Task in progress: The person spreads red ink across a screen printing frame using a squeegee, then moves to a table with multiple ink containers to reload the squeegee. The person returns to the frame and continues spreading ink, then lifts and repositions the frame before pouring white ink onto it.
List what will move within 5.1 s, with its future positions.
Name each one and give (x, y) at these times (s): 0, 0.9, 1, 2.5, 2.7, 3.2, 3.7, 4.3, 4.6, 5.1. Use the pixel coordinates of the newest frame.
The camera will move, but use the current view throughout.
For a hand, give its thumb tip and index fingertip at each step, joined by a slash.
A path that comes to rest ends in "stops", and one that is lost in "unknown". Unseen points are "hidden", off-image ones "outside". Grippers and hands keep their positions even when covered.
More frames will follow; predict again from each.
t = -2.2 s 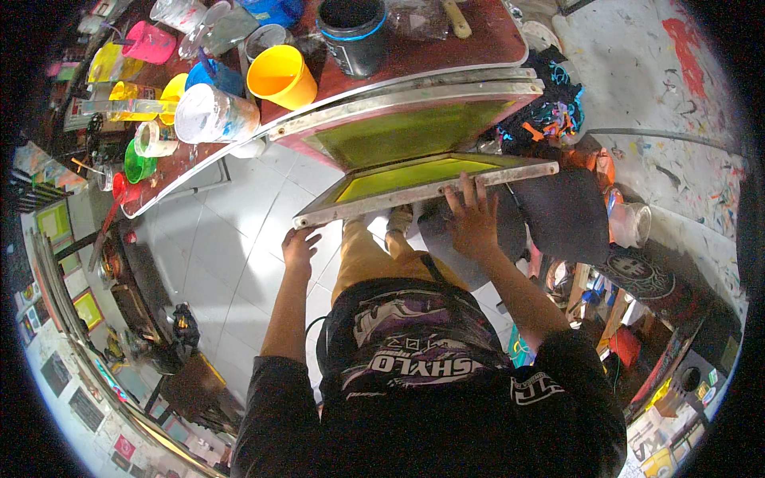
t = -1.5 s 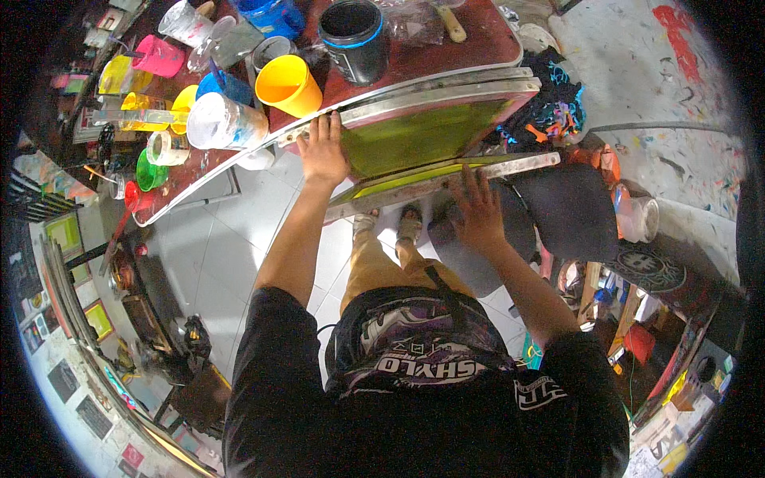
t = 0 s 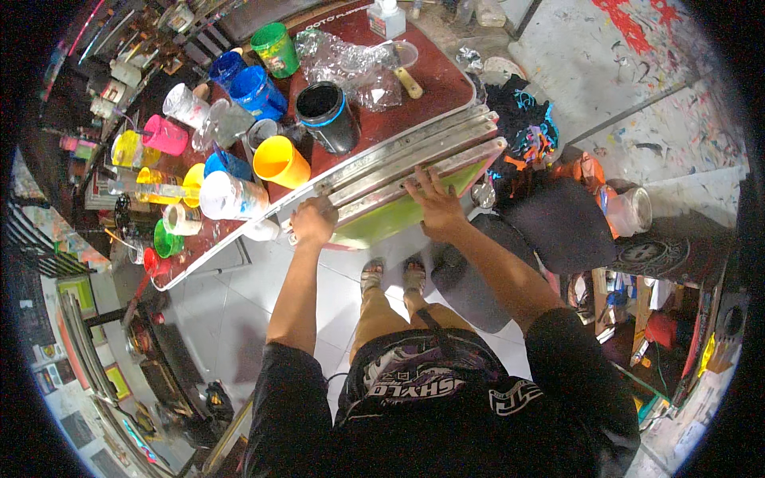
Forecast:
metal screen frame with yellow-green mesh: (400, 208) (420, 252) (418, 253) (411, 220) (411, 220) (411, 220) (411, 220) (411, 220) hidden hidden
metal screen frame with green mesh and pink border: (392, 182) (411, 235) (409, 235) hidden hidden hidden hidden hidden hidden hidden
left hand: (333, 212)/(326, 202) (372, 291)/(353, 267) (372, 290)/(353, 266) (376, 340)/(368, 332) (377, 429)/(376, 429) outside outside/(426, 476) outside (274, 467)/(277, 466) (225, 433)/(227, 431)
right hand: (427, 216)/(409, 183) (415, 190)/(408, 161) (414, 190)/(408, 162) (497, 291)/(506, 270) (439, 341)/(436, 322) (394, 437)/(379, 428) (341, 458)/(339, 451) (333, 445)/(336, 442) (329, 423)/(334, 421) (211, 395)/(213, 395)

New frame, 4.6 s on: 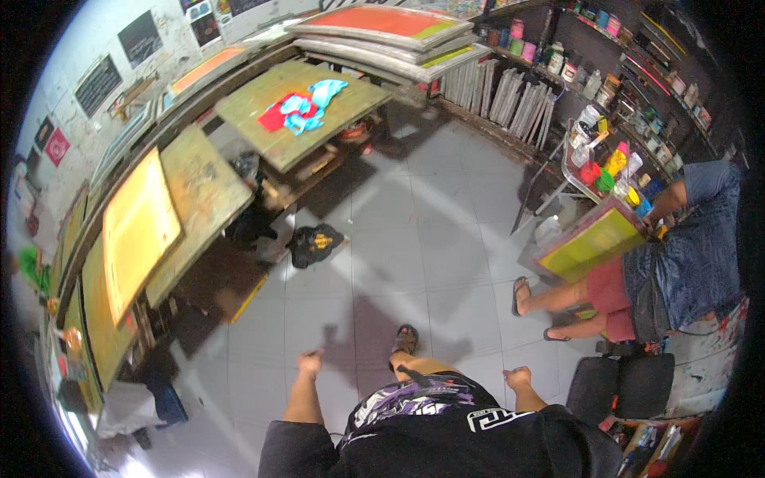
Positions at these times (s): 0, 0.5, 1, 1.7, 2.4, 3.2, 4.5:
left hand: (322, 352)/(318, 354) (353, 262)/(349, 264) (423, 159)/(420, 163) (436, 128)/(432, 130) (438, 117)/(435, 120) (410, 63)/(407, 68) (330, 16)/(328, 16)
right hand: (502, 373)/(508, 375) (490, 234)/(491, 237) (513, 163)/(512, 168) (494, 87)/(493, 89) (479, 63)/(477, 65) (415, 53)/(414, 56) (307, 32)/(306, 34)

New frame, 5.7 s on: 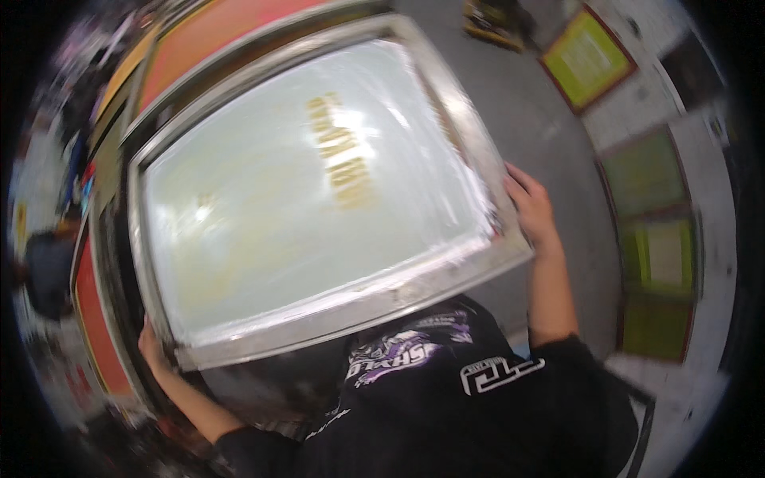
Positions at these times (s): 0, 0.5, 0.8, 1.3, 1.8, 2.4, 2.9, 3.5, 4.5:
screen frame fully coated in white ink: (317, 191) (239, 234) (207, 217) stops
left hand: (147, 313)/(155, 310) (164, 361)/(160, 357) (176, 416)/(173, 415) (202, 454)/(206, 449) (156, 430)/(158, 425) (122, 395)/(122, 391) (111, 393)/(105, 385) (107, 385)/(103, 380) (72, 279)/(71, 275)
right hand: (510, 181)/(508, 168) (539, 148)/(538, 139) (509, 139)/(514, 120) (164, 336)/(155, 326) (125, 356)/(118, 343) (108, 377)/(101, 366) (116, 414)/(113, 410) (132, 416)/(130, 414) (115, 402)/(115, 406)

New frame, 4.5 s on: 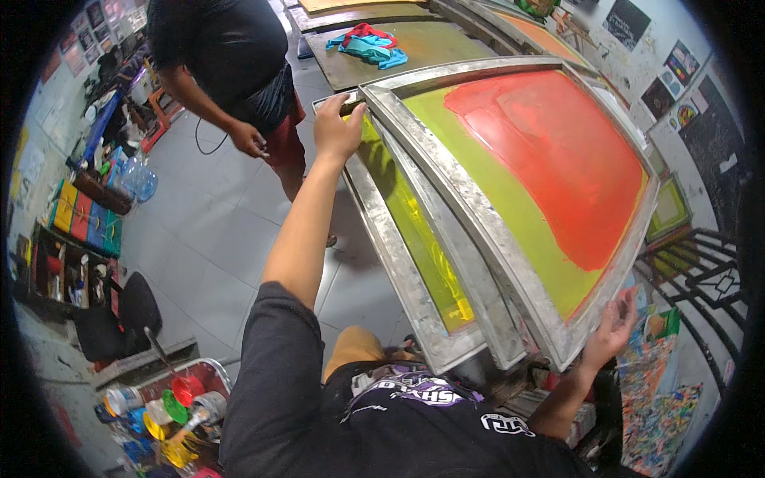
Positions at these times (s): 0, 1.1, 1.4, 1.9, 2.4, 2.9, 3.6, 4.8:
green screen frame coated in red ink: (532, 173) (547, 175) (558, 165) (595, 158) (661, 139) (658, 144) hidden hidden
left hand: (358, 108)/(351, 100) (376, 115)/(373, 115) (381, 83)/(385, 101) (426, 25)/(431, 57) (590, 26)/(584, 28) (626, 53)/(611, 55) (580, 297)/(552, 219) (420, 308)/(413, 298)
right hand: (615, 306)/(631, 293) (588, 349)/(590, 347) (583, 333)/(574, 327) (615, 332)/(607, 326) (690, 279)/(682, 278) (698, 258)/(691, 260) (678, 198)/(673, 192) (580, 273)/(577, 262)

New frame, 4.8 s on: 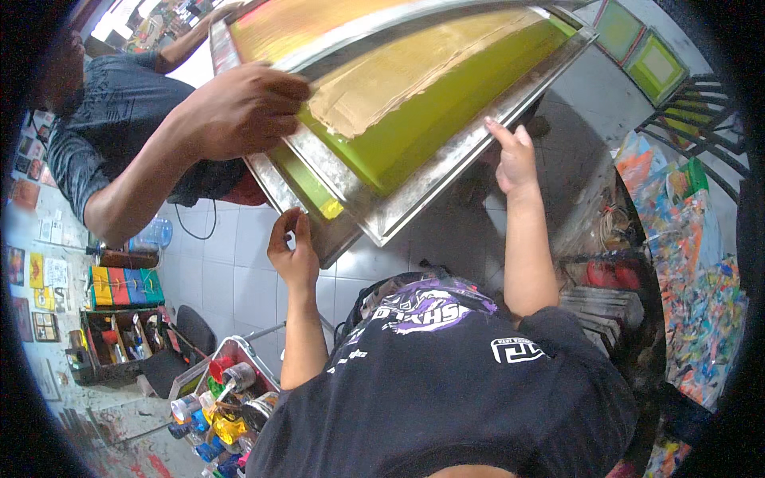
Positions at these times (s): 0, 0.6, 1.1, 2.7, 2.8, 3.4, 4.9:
left hand: (301, 216)/(297, 210) (304, 221)/(300, 213) (302, 223)/(298, 214) (261, 349)/(264, 346) (263, 352)/(266, 349) (284, 398)/(289, 395) (322, 418)/(342, 436)
right hand: (490, 120)/(494, 113) (490, 120)/(496, 119) (484, 128)/(498, 139) (178, 336)/(170, 338) (180, 341)/(173, 344) (181, 373)/(179, 376) (205, 325)/(205, 326)

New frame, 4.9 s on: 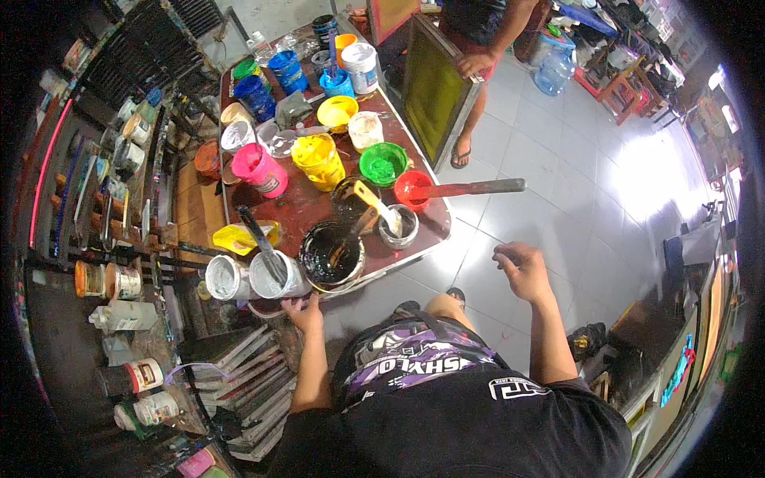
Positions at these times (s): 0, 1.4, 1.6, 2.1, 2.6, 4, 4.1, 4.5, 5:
white ink tub with blue-stained label: (361, 68) (361, 68) (361, 68) (359, 66) (372, 67) (596, 295) (606, 312) (647, 386) (679, 402)
left hand: (312, 292)/(282, 297) (417, 308)/(419, 311) (440, 315)/(441, 317) (528, 304)/(525, 314) (540, 297)/(538, 311) (592, 271)/(560, 297) (600, 284)/(569, 312) (642, 354)/(619, 392) (672, 386)/(661, 409)
right hand: (500, 258)/(498, 252) (465, 139)/(460, 128) (422, 116)/(419, 95) (362, 88)/(367, 57) (372, 83)/(376, 57) (579, 282)/(520, 281) (593, 293)/(538, 313) (565, 383)/(528, 400) (489, 442)/(472, 446)

